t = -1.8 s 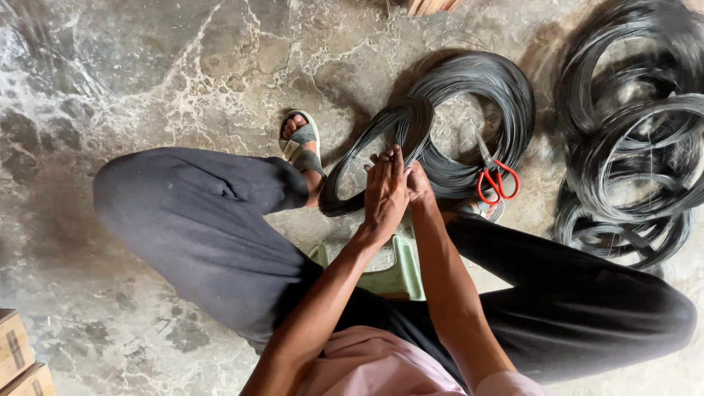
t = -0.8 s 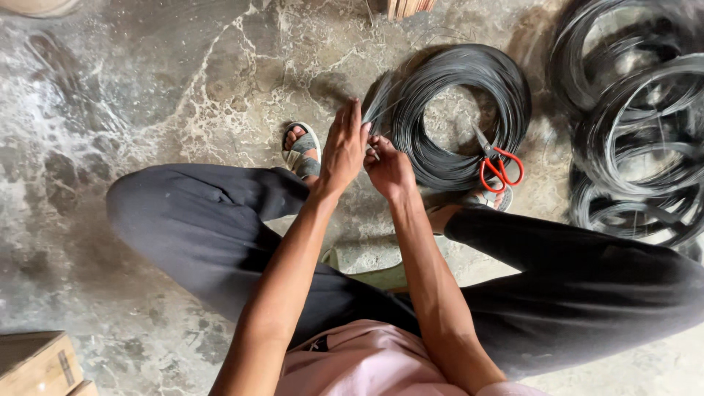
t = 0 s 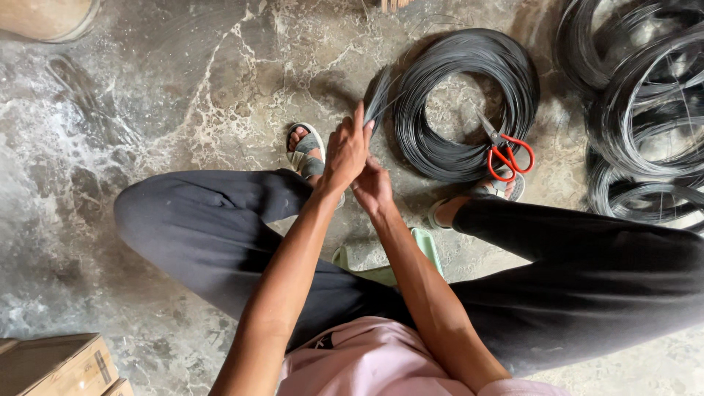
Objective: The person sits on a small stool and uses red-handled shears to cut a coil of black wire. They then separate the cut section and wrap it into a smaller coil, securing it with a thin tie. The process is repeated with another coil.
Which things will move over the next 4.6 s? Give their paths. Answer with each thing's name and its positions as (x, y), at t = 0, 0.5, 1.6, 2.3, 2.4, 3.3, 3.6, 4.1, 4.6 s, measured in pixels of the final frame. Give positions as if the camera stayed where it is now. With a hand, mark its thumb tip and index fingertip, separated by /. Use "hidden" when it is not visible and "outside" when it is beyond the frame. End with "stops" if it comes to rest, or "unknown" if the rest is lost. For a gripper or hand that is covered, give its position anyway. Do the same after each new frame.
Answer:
left hand: (375, 132)/(364, 109) (382, 139)/(369, 116) (387, 149)/(371, 125) (379, 141)/(365, 115) (379, 142)/(367, 115) (357, 119)/(351, 102) (353, 122)/(348, 101) (369, 140)/(349, 112) (381, 146)/(351, 119)
right hand: (363, 152)/(360, 149) (349, 159)/(336, 156) (381, 155)/(373, 149) (390, 140)/(389, 143) (390, 139)/(386, 145) (361, 154)/(356, 154) (336, 147)/(329, 151) (356, 154)/(349, 149) (380, 153)/(377, 156)

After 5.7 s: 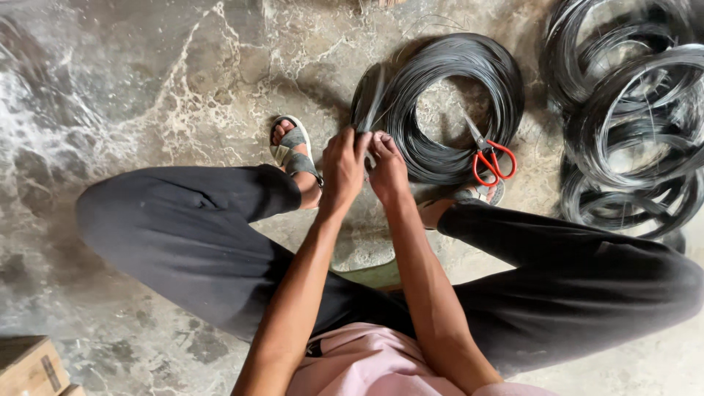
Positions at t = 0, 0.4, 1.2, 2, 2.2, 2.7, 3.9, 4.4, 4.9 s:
small black wire coil: (361, 132) (362, 130) (364, 135) (361, 148) (362, 151) (366, 142) (391, 163) (403, 160) (405, 154)
left hand: (371, 141)/(361, 143) (354, 127)/(352, 134) (379, 144)/(359, 157) (393, 158)/(380, 158) (396, 161)/(376, 161) (389, 147)/(373, 117) (363, 155)/(355, 129) (367, 149)/(352, 126) (359, 121)/(355, 108)
right hand: (376, 143)/(376, 141) (369, 149)/(367, 145) (361, 161)/(361, 164) (388, 158)/(381, 150) (387, 159)/(379, 152) (385, 143)/(380, 138) (415, 172)/(421, 180) (446, 177)/(448, 188) (449, 173)/(450, 187)

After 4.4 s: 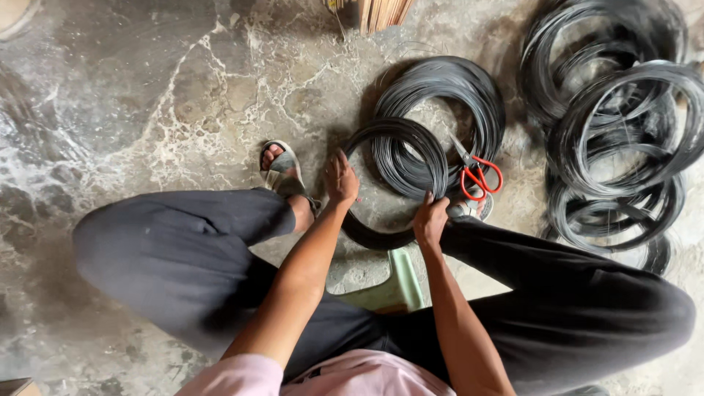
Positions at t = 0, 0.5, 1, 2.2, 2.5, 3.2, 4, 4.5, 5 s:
small black wire coil: (389, 183) (391, 182) (475, 162) outside outside (652, 239) (633, 207) stops
left hand: (354, 172)/(337, 152) (344, 147)/(339, 134) (400, 153)/(460, 127) (663, 166)/outside outside (670, 198)/outside (666, 167)/(702, 180) (652, 194)/(685, 191) (537, 231)/(560, 218)
right hand: (433, 198)/(436, 208) (435, 194)/(438, 208) (571, 194)/(551, 206) outside outside (689, 297)/(675, 296) (648, 260)/(642, 269) (638, 261)/(631, 271) outside

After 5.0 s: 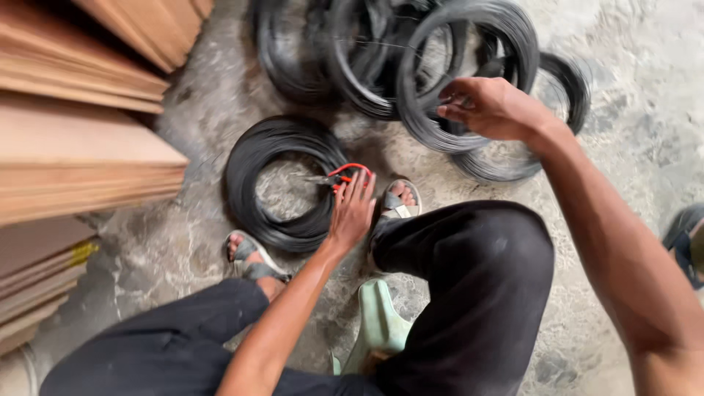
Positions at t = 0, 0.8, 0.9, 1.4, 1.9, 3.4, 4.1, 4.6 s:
red-handled shears: (338, 180) (337, 183) (338, 183) (370, 186) (362, 171) (340, 203) (296, 284) (296, 284)
left hand: (374, 206)/(376, 181) (319, 244)/(310, 218) (318, 241)/(314, 217) (315, 237)/(313, 216) (314, 236)/(313, 217) (282, 287)/(260, 258) (222, 377)/(182, 349) outside/(130, 390)
right hand: (442, 122)/(442, 109) (346, 202)/(344, 185) (346, 193)/(344, 182) (363, 210)/(373, 205) (362, 195)/(366, 190) (326, 250)/(332, 233) (266, 356)/(283, 301) outside/(234, 348)

